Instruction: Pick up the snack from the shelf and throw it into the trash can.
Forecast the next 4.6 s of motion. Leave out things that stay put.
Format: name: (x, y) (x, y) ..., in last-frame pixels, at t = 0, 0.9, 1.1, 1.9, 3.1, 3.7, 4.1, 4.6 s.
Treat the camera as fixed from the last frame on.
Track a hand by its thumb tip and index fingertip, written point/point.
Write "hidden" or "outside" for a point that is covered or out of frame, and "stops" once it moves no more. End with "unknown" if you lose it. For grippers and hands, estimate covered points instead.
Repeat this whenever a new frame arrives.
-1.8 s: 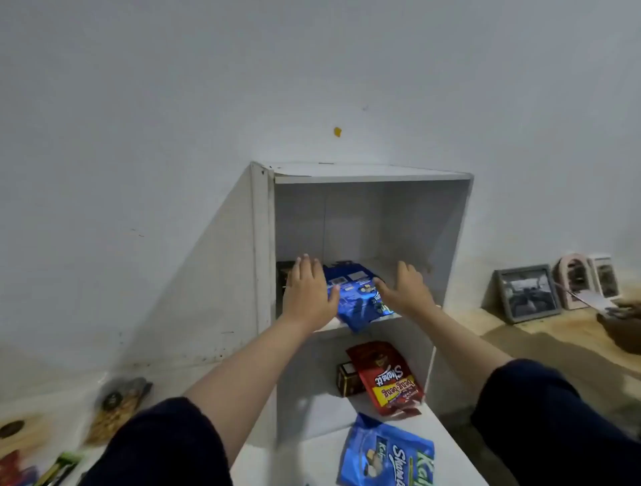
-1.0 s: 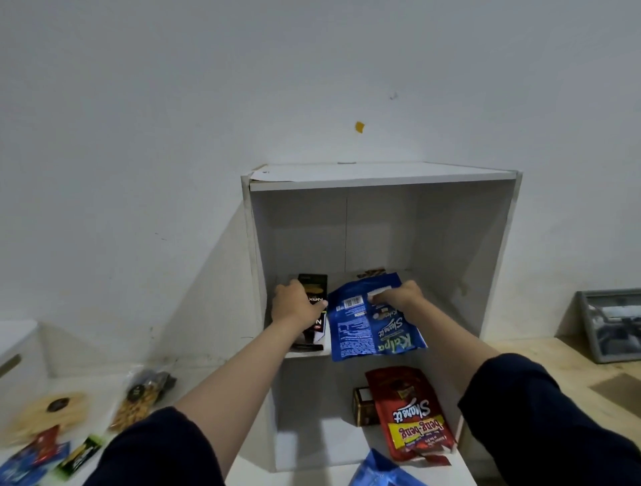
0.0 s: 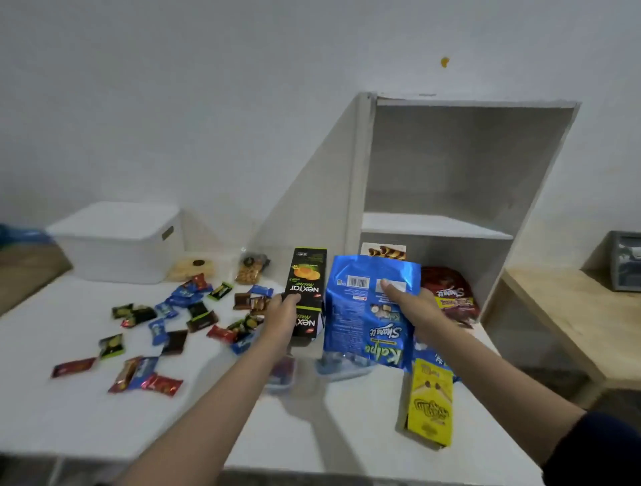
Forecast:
black Nextar snack boxes: (306, 293) outside outside outside hidden hidden hidden hidden
blue Kalpa pouch with wafer box: (371, 309) outside outside outside hidden hidden hidden hidden
left hand: (297, 297)/(298, 297) outside outside outside outside (308, 406)/(295, 407) (400, 368)/(392, 373) (443, 382)/(413, 365)
right hand: (379, 283)/(383, 289) outside outside outside outside (348, 416)/(362, 407) (441, 396)/(465, 403) (457, 353)/(473, 356)

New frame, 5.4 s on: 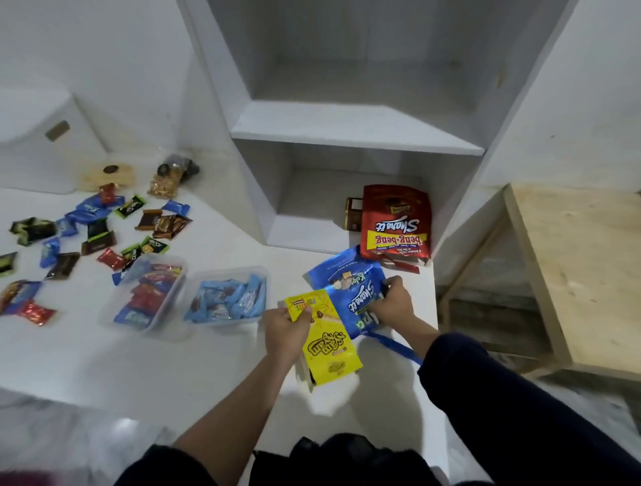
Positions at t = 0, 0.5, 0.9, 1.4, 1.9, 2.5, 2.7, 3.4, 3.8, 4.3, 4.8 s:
blue Kalpa pouch: (351, 288) (364, 304) (341, 322) (334, 310) (331, 286) (337, 308) (340, 317) outside outside outside outside
yellow snack box: (324, 338) (321, 347) (319, 374) (321, 364) (317, 333) (316, 363) (319, 379) outside outside outside outside
red Beng-Beng pouch with brown box: (395, 223) (395, 223) (395, 223) (392, 221) (382, 242) (390, 270) (397, 291) (67, 414) outside outside outside
left hand: (310, 312)/(306, 317) (307, 300)/(295, 309) (322, 319)/(309, 319) (314, 307)/(308, 308) (311, 279)/(309, 278) (315, 303)/(310, 302) (318, 311)/(307, 311) outside outside outside outside
right hand: (366, 301)/(382, 288) (377, 320)/(382, 305) (359, 318)/(376, 307) (382, 230)/(400, 209) (368, 232)/(381, 219) (373, 252)/(386, 249) (381, 270)/(398, 269) (18, 408)/(65, 391) outside outside outside

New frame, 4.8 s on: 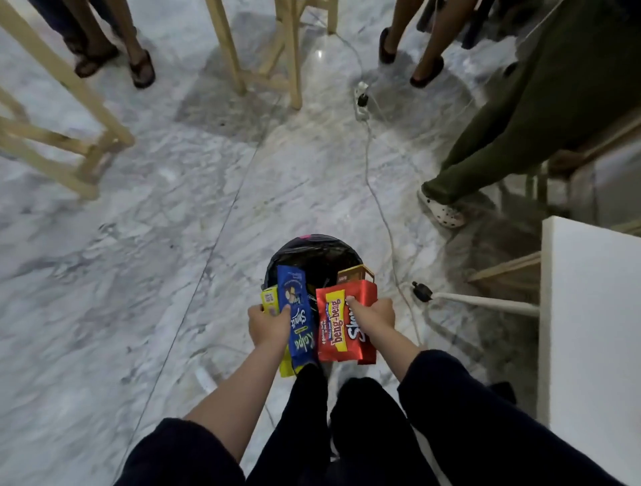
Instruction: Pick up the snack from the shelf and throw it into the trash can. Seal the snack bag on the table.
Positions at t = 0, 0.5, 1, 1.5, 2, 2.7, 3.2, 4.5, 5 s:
red Beng-Beng pouch with brown box: (347, 321) (327, 270) (329, 272) hidden hidden hidden hidden hidden hidden
left hand: (286, 303)/(269, 309) (311, 266)/(288, 275) (317, 256)/(303, 273) (467, 302)/(433, 287) outside outside outside unknown
right hand: (347, 295)/(370, 304) (332, 262)/(346, 265) (349, 265)/(358, 269) (501, 332)/(519, 332) outside outside outside unknown

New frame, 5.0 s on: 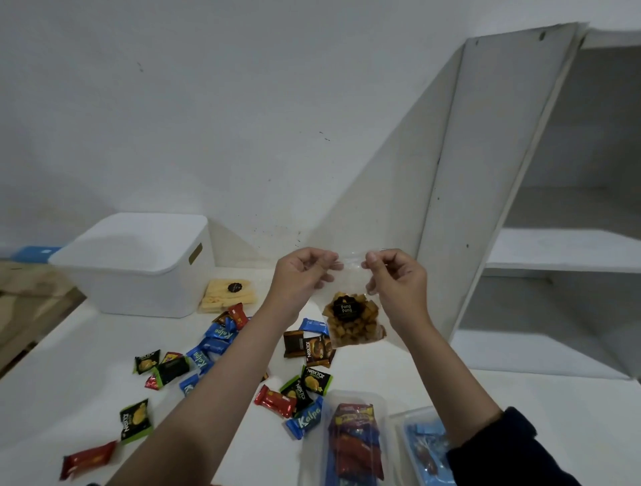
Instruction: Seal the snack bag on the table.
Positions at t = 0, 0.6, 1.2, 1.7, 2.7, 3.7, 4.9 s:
clear bag of golden snacks: (352, 309) (349, 301) (340, 305) (358, 313) (353, 304) (338, 304) (326, 301)
left hand: (333, 254)/(337, 259) (338, 257)/(340, 259) (330, 257)/(331, 259) (345, 261)/(342, 262) (341, 256)/(340, 259) (326, 253)/(312, 260) (336, 257)/(320, 263)
right hand: (370, 254)/(368, 262) (369, 255)/(367, 259) (354, 255)/(350, 262) (360, 257)/(357, 264) (352, 254)/(355, 262) (364, 252)/(358, 263) (351, 270)/(355, 278)

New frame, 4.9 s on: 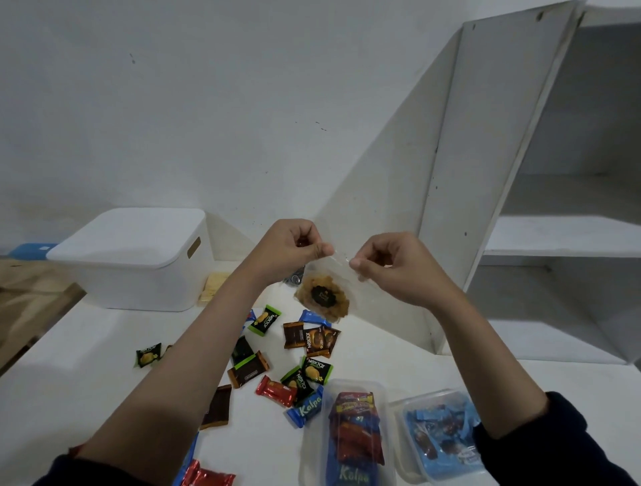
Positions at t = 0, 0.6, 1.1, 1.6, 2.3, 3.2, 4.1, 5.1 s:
clear bag of golden snacks: (325, 291) (363, 308) (354, 319) (352, 324) (354, 294) (372, 307) stops
clear bag of dark snacks: (294, 278) (294, 278) (294, 278) (294, 278) (294, 278) (294, 278) (327, 230) (355, 256)
left hand: (335, 246)/(318, 253) (339, 251)/(332, 269) (350, 274)/(353, 287) (340, 287)/(344, 296) (338, 248)/(347, 260) (364, 309)/(363, 313) (312, 289)/(305, 265) (324, 239)/(325, 239)
right hand: (350, 259)/(354, 267) (351, 273)/(360, 274) (349, 291)/(344, 295) (350, 293)/(343, 295) (350, 306)/(367, 285) (381, 304)/(385, 303) (338, 275)/(335, 276) (367, 222)/(367, 218)

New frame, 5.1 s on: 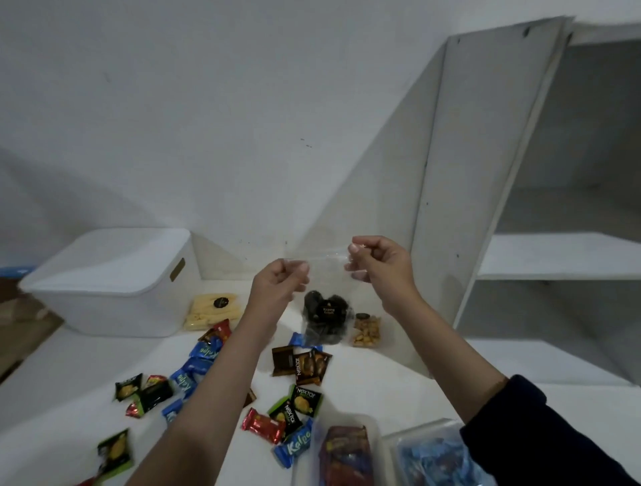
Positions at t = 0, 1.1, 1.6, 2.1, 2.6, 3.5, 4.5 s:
clear bag of dark snacks: (325, 306) (323, 325) (303, 338) (303, 348) (295, 353) (297, 358) (299, 344)
left hand: (306, 266)/(308, 265) (305, 257)/(316, 266) (307, 258)/(315, 271) (304, 263)/(315, 276) (310, 274)/(312, 280) (292, 277)/(308, 278) (301, 280)/(298, 284)
right hand: (352, 246)/(352, 242) (368, 264)/(376, 245) (328, 265)/(334, 272) (328, 268)/(331, 277) (320, 272)/(323, 283) (318, 286)/(320, 288) (330, 283)/(339, 263)

